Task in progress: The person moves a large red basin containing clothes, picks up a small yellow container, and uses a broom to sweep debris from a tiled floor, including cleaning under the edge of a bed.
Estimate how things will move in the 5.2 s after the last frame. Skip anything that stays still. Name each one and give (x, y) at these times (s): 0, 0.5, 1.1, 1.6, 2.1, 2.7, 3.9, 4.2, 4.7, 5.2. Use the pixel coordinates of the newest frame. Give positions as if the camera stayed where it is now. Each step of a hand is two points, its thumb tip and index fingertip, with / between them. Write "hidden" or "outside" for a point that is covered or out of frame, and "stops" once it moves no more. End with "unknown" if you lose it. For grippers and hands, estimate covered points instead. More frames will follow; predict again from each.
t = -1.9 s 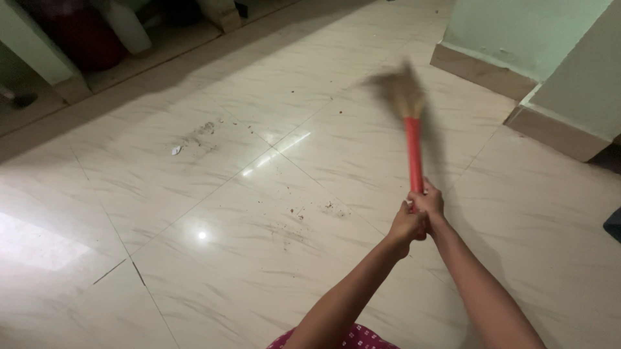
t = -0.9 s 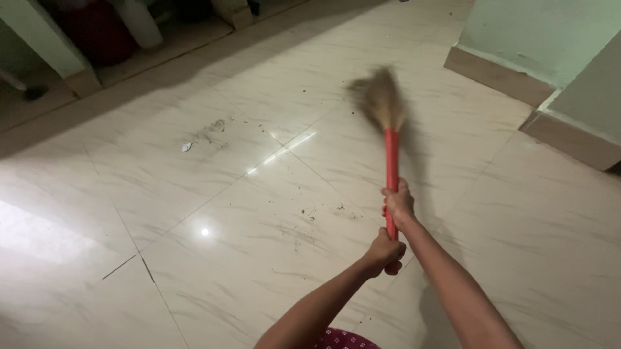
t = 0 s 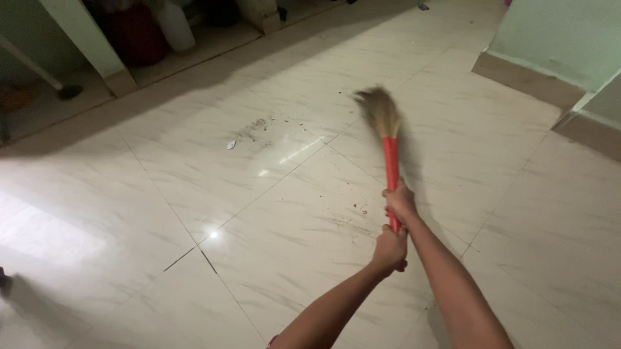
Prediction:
grass broom with red handle: (390, 160) (501, 231) (424, 178) (558, 280) (457, 200) (592, 250) (520, 219) (459, 189) (549, 267) (441, 192)
left hand: (406, 225)/(396, 236) (456, 278)/(443, 283) (441, 270)/(428, 265) (524, 345)/(517, 324) (459, 285)/(438, 267) (524, 324)/(523, 285) (461, 297)/(463, 262) (442, 288)/(432, 251) (408, 261)/(437, 249) (425, 295)/(403, 251)
right hand: (386, 193)/(394, 178) (469, 248)/(485, 252) (416, 217)/(420, 209) (523, 291)/(529, 300) (437, 230)/(444, 223) (538, 272)/(558, 273) (481, 250)/(500, 247) (437, 232)/(450, 219) (464, 249)/(495, 276) (416, 225)/(432, 221)

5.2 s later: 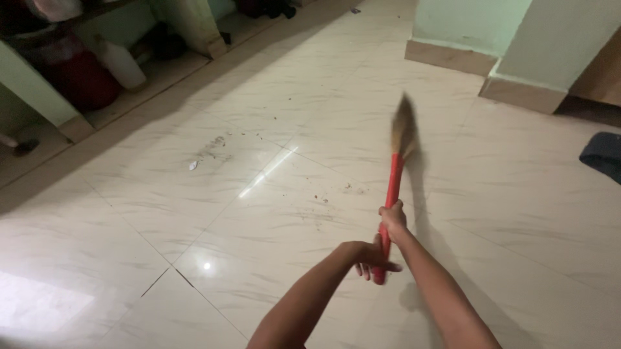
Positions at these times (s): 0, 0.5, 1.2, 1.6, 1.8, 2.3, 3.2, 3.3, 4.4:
grass broom with red handle: (396, 174) (362, 183) (304, 259) (357, 253) (364, 212) (296, 260) (323, 220) (338, 257) (353, 181)
left hand: (395, 271)/(372, 235) (377, 239)/(362, 214) (320, 296)/(313, 284) (330, 306)/(326, 294) (350, 292)/(344, 280) (335, 296)/(334, 285) (336, 290)/(335, 277) (336, 292)/(335, 279) (347, 280)/(350, 261)
right hand: (380, 209)/(395, 203) (407, 225)/(407, 224) (352, 275)/(360, 277) (391, 266)/(400, 262) (391, 228)/(405, 227) (332, 265)/(344, 260) (362, 245)/(377, 246) (367, 268)/(384, 270) (377, 203)/(391, 203)

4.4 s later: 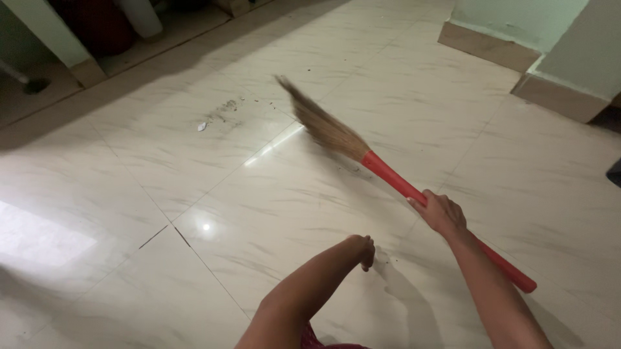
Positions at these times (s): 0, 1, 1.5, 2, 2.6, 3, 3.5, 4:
grass broom with red handle: (385, 173) (445, 250) (394, 208) (417, 192) (409, 176) (453, 181) (469, 283) (344, 206)
left hand: (365, 271)/(369, 252) (379, 298)/(377, 281) (371, 283)/(376, 251) (388, 277)/(392, 243) (416, 231)/(401, 209) (423, 227)/(425, 215) (385, 272)/(406, 263) (316, 254)/(320, 239)
right hand: (409, 199)/(423, 200) (493, 284)/(508, 280) (427, 237)/(442, 238) (436, 213)/(454, 213) (420, 207)/(423, 221) (431, 204)/(432, 207) (415, 264)/(406, 271) (325, 222)/(322, 233)

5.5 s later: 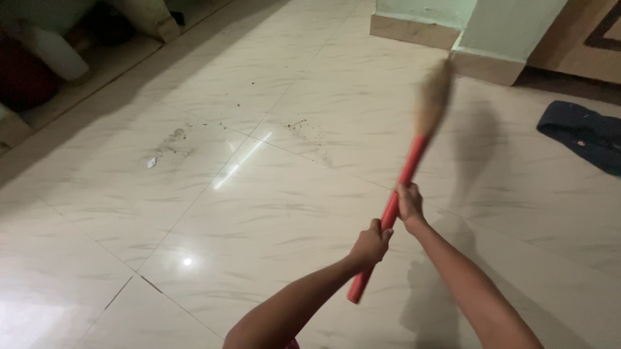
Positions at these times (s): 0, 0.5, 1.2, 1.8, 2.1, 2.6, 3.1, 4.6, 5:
grass broom with red handle: (409, 170) (425, 193) (451, 175) (412, 154) (454, 164) (407, 150) (414, 161) (399, 150) (454, 169)
left hand: (391, 228)/(380, 227) (400, 251)/(397, 261) (428, 225)/(423, 233) (425, 216)/(420, 214) (419, 213)/(419, 217) (412, 205)/(413, 203) (412, 229)/(414, 231) (403, 245)/(390, 228) (411, 218)/(409, 227)
right hand: (397, 185)/(397, 189) (411, 203)/(419, 204) (434, 186)/(455, 185) (406, 187)/(409, 173) (424, 187)/(442, 180) (404, 191)/(410, 170) (404, 204)/(410, 191) (391, 184)/(398, 186) (418, 197)/(433, 196)

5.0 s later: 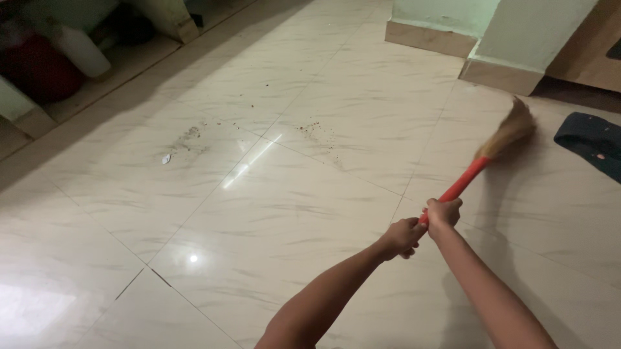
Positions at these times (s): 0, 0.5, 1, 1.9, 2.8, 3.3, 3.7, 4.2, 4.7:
grass broom with red handle: (470, 174) (397, 154) (380, 152) (227, 207) (95, 327) outside (142, 292) (174, 271) (215, 199)
left hand: (425, 222)/(422, 232) (402, 226)/(401, 224) (369, 183)/(358, 186) (256, 194)/(247, 215) (146, 293)/(145, 303) outside (139, 320)/(130, 329) (190, 266)/(183, 272) (254, 240)/(244, 239)
right hand: (431, 201)/(447, 201) (407, 200)/(410, 174) (393, 197)/(397, 170) (299, 218)/(289, 208) (179, 317)/(183, 302) outside (202, 300)/(196, 279) (237, 270)/(229, 250) (266, 216)/(259, 197)

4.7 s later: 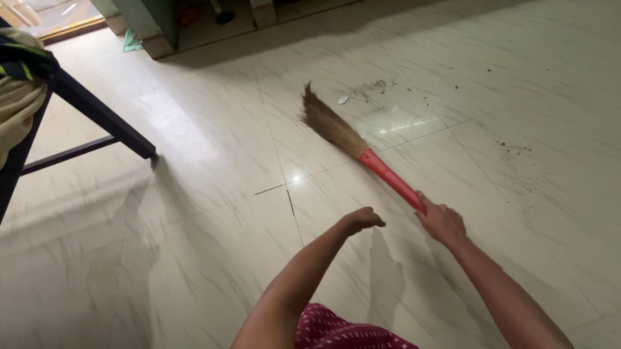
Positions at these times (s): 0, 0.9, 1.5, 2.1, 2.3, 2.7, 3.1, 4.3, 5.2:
grass broom with red handle: (378, 169) (454, 126) (379, 168) (456, 144) (428, 155) (332, 188) (392, 169) (370, 153) (251, 202)
left hand: (384, 225)/(374, 216) (386, 219)/(376, 209) (384, 212)/(376, 197) (383, 212)/(374, 197) (385, 212)/(376, 201) (388, 201)/(373, 211) (392, 206)/(373, 209) (372, 195)/(341, 192) (280, 223)/(254, 231)
right hand: (415, 213)/(418, 192) (467, 174)/(483, 158) (423, 213)/(428, 195) (487, 203)/(499, 183) (466, 208)/(475, 189) (387, 230)/(395, 223) (432, 227)/(431, 203) (392, 205)/(399, 183) (283, 243)/(292, 227)

